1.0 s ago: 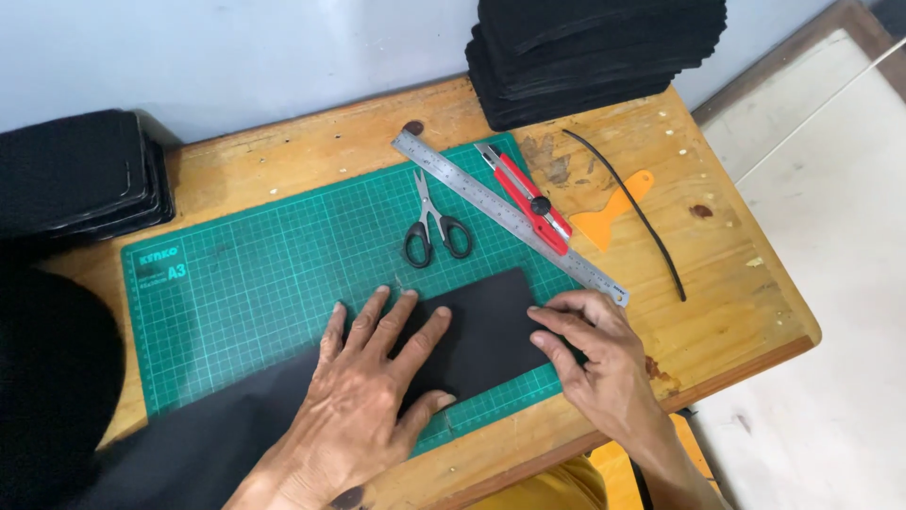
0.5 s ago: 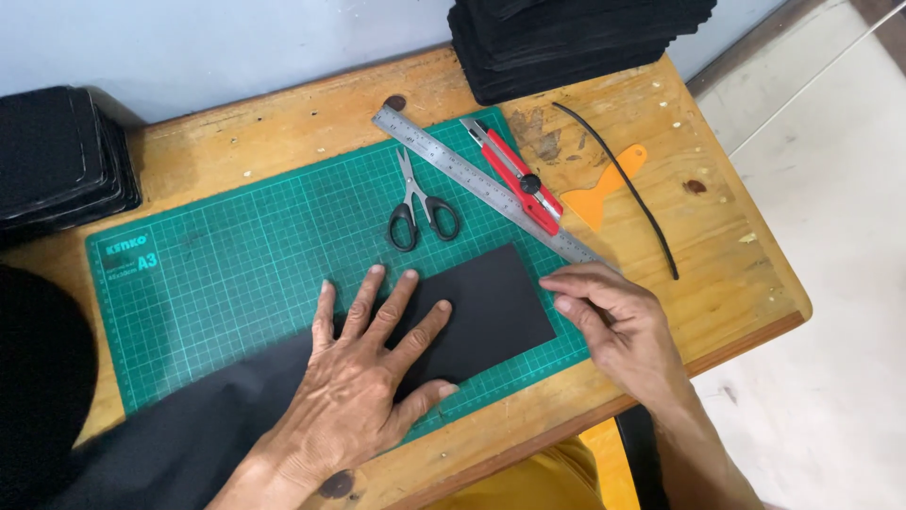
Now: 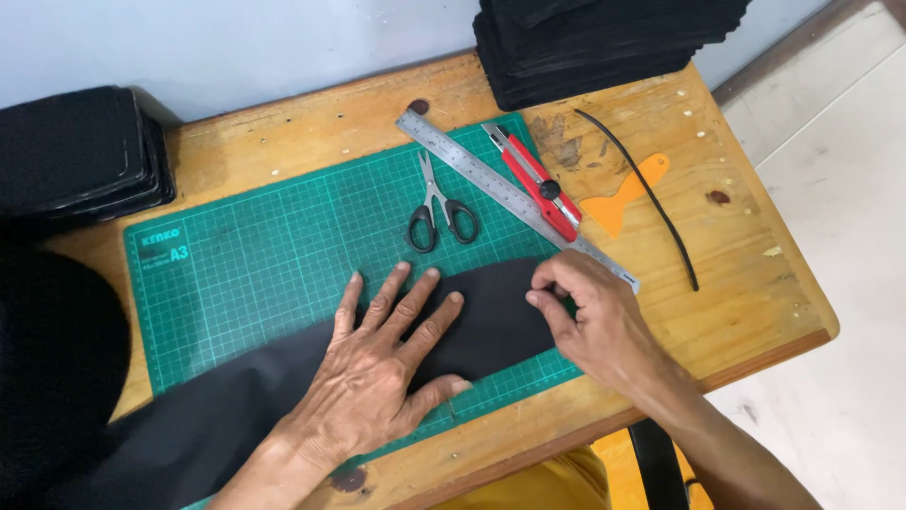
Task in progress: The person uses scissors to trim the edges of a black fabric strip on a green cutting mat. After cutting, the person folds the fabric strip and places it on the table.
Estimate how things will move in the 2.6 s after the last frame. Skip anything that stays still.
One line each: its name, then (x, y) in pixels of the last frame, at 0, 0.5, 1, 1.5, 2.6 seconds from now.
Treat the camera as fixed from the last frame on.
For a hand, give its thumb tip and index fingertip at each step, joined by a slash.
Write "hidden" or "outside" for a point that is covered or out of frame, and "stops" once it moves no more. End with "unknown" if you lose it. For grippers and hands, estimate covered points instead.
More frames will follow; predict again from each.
black fabric strip: (361, 368) (361, 373) (364, 366) (375, 373) (386, 352)
large roll of black fabric: (50, 354) (50, 354) (50, 354) outside outside
left hand: (463, 384)/(458, 297) (254, 367)/(173, 392) (153, 333)/(102, 343) (61, 368)/outside (236, 415)/(174, 345)
right hand: (532, 292)/(539, 295) (548, 285)/(522, 285) (542, 287)/(521, 286) (557, 294)/(532, 293) (560, 292)/(533, 289)

